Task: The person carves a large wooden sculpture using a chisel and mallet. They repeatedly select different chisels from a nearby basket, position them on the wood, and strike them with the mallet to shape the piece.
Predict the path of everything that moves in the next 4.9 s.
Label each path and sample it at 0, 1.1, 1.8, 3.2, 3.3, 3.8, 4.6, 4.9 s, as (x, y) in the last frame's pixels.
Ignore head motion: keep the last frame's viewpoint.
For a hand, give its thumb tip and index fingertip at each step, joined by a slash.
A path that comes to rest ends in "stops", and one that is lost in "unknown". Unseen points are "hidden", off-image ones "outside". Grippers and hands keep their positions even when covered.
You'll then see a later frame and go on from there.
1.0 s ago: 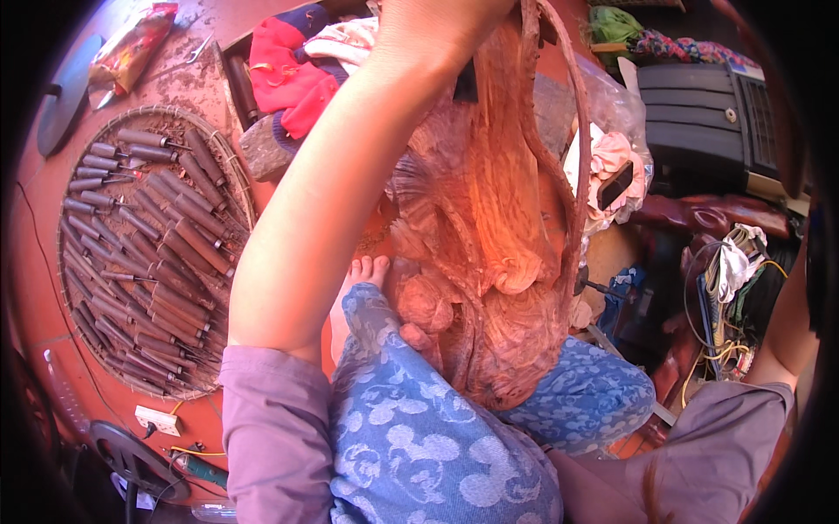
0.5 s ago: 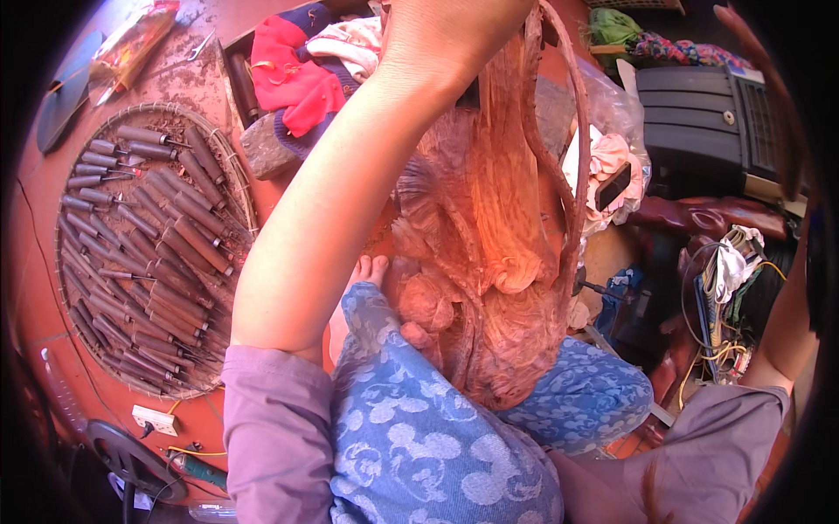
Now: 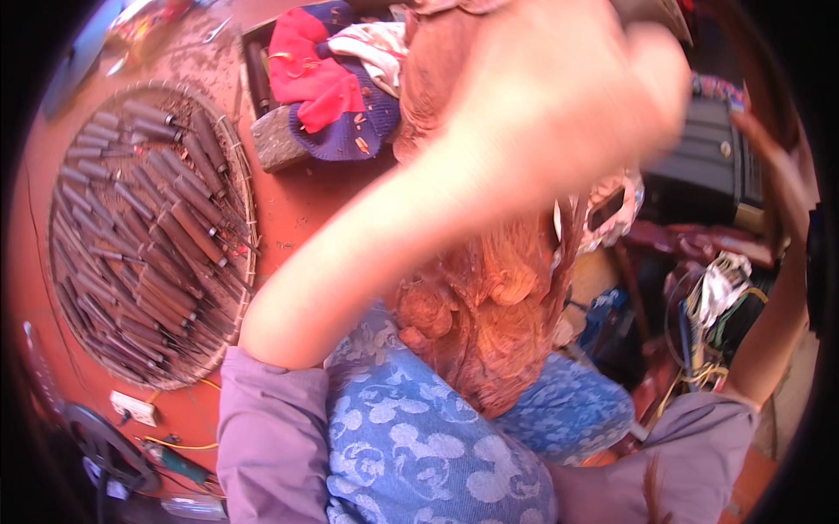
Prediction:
dark-handled flat chisel: hidden (604, 9) (591, 16) (614, 55) (610, 54) (607, 51) (588, 59) (587, 73)
long wooden mallet: hidden hidden (748, 59) (788, 149) (785, 148) (758, 105) (745, 111) (755, 109)
left hand: (642, 83)/(621, 39) outside outside (684, 48)/(647, 10) (679, 45)/(643, 8) (679, 38)/(638, 2) (648, 42)/(609, 9) (654, 59)/(612, 19)

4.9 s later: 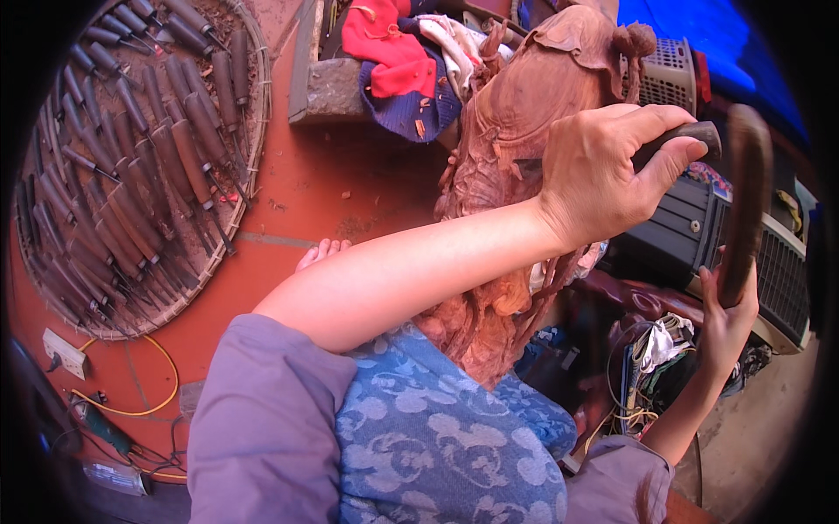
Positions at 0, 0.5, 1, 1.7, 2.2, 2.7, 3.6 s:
dark-handled flat chisel: (649, 148) (679, 210) (663, 138) (647, 130) (638, 134) (678, 246) (630, 112)
long wooden mallet: (745, 207) (737, 249) (757, 276) (753, 265) (763, 252) (638, 285) (592, 262)
left hand: (700, 160)/(681, 120) (723, 224)/(712, 195) (717, 142)/(694, 114) (703, 128)/(680, 104) (682, 125)/(669, 111) (691, 272)/(679, 233) (701, 54)/(688, 58)
right hand: (708, 266)/(723, 251) (681, 277)/(699, 261) (700, 287)/(730, 255) (711, 265)/(741, 231) (719, 266)/(743, 231) (612, 294)/(620, 271) (566, 272)/(575, 244)

